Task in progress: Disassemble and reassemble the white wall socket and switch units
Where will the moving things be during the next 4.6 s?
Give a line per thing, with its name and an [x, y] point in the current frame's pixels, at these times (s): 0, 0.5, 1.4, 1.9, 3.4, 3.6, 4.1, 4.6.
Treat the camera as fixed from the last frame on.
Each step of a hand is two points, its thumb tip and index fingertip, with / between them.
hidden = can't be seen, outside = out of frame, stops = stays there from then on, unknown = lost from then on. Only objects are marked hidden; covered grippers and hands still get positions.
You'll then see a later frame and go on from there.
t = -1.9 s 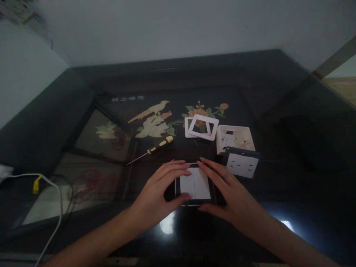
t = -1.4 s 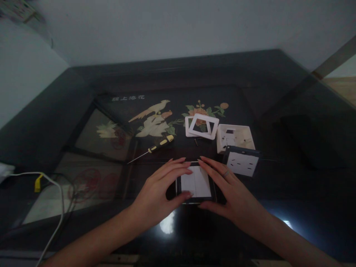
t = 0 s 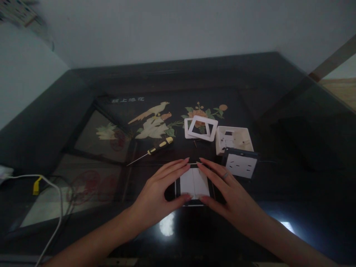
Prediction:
white switch cover frame: [195, 128] [195, 128] [195, 128] [195, 128] [195, 128] [191, 124] [181, 163] [192, 179]
white socket cover frame: [203, 128] [203, 128] [203, 128] [200, 128] [206, 110] stops
left hand: [188, 193]/[192, 166] [188, 194]/[192, 167] [178, 175]/[186, 166] [177, 173]/[186, 163] [176, 173]/[186, 166] [173, 170]/[183, 161] [178, 179]/[162, 137] [185, 203]/[181, 152]
right hand: [201, 194]/[196, 166] [201, 194]/[196, 166] [220, 170]/[209, 151] [200, 137]/[196, 115] [190, 123]/[188, 115] [189, 119]/[188, 112] [183, 139]/[187, 143] [191, 154]/[194, 158]

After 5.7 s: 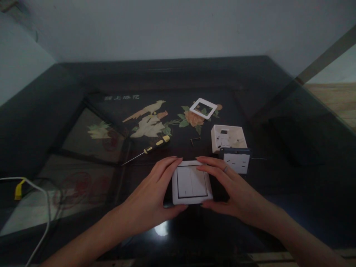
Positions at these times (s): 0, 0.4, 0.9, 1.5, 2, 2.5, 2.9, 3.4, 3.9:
white double rocker switch unit: [192, 182] [192, 182] [192, 182] [192, 182] [191, 182] [192, 181] [191, 182] [192, 182] [212, 174]
white switch cover frame: [192, 182] [192, 182] [192, 182] [192, 182] [191, 182] [192, 181] [191, 182] [192, 183] [212, 175]
left hand: [179, 203]/[185, 161] [180, 204]/[184, 162] [181, 205]/[183, 162] [182, 202]/[182, 161] [182, 202]/[183, 161] [182, 201]/[184, 160] [181, 204]/[183, 156] [183, 201]/[186, 158] [199, 193]/[201, 146]
right hand: [203, 201]/[196, 170] [204, 201]/[195, 170] [202, 208]/[194, 167] [202, 205]/[195, 163] [201, 205]/[195, 161] [203, 204]/[195, 162] [202, 208]/[195, 160] [199, 207]/[196, 156] [213, 201]/[218, 139]

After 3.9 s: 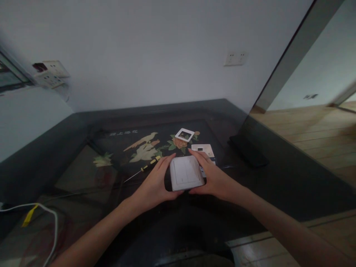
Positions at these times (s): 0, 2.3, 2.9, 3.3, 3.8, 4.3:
white double rocker switch unit: [186, 173] [214, 137] stops
white switch cover frame: [186, 173] [214, 136] stops
white open socket back box: [204, 151] [204, 151] [204, 151] [201, 155] [192, 169] [177, 178]
white socket module with dark rim: [208, 165] [208, 165] [208, 165] [209, 172] [211, 179] [201, 162]
left hand: [180, 189]/[178, 155] [213, 146]/[209, 128] [190, 151]/[193, 145] [193, 160]/[195, 150] [185, 174]/[188, 161] [166, 182]/[170, 166]
right hand: [190, 193]/[188, 150] [221, 144]/[221, 140] [214, 154]/[212, 151] [211, 167]/[214, 164] [214, 169]/[214, 168] [205, 156]/[208, 156]

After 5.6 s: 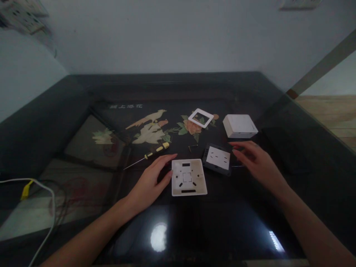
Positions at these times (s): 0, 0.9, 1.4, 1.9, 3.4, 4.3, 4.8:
white socket module with dark rim: [218, 159] [218, 159] [218, 159] [218, 159] [219, 158] [210, 175] [192, 188]
left hand: [172, 171]/[177, 157] [172, 170]/[178, 159] [172, 171]/[177, 161] [173, 170]/[177, 159] [173, 174]/[180, 162] [180, 190]/[177, 156] [185, 212]/[186, 163]
right hand: [234, 151]/[230, 146] [201, 195]/[205, 194] [200, 194]/[206, 194] [199, 198]/[204, 195] [223, 159]/[230, 165] [217, 164]/[215, 158] [194, 176]/[190, 171]

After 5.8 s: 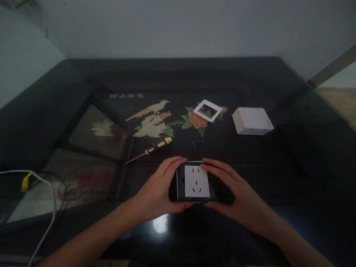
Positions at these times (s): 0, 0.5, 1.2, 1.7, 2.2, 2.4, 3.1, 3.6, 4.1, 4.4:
left hand: [188, 201]/[188, 161] [187, 206]/[188, 160] [189, 206]/[189, 161] [190, 204]/[189, 162] [191, 216]/[189, 159] [189, 212]/[189, 158] [187, 204]/[189, 161] [188, 204]/[190, 161] [181, 176]/[188, 164] [178, 174]/[186, 167]
right hand: [208, 199]/[202, 168] [208, 200]/[201, 168] [209, 199]/[204, 164] [210, 199]/[204, 165] [210, 203]/[204, 165] [212, 206]/[204, 164] [212, 200]/[204, 164] [211, 199]/[203, 164] [209, 151]/[203, 144] [204, 140]/[204, 142]

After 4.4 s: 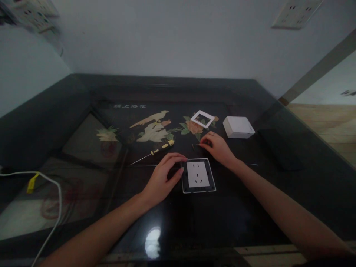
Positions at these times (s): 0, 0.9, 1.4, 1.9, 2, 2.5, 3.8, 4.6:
small metal screw: [198, 144] [197, 166] [212, 168] [208, 170] stops
left hand: [182, 168]/[189, 162] [189, 176]/[191, 171] [197, 193]/[196, 159] stops
right hand: [201, 143]/[201, 145] [200, 165]/[201, 167] [215, 169]/[212, 169] [213, 172]/[208, 172] [213, 173]/[208, 172] [212, 171]/[209, 173] [209, 173]/[209, 174] [210, 168]/[210, 166]

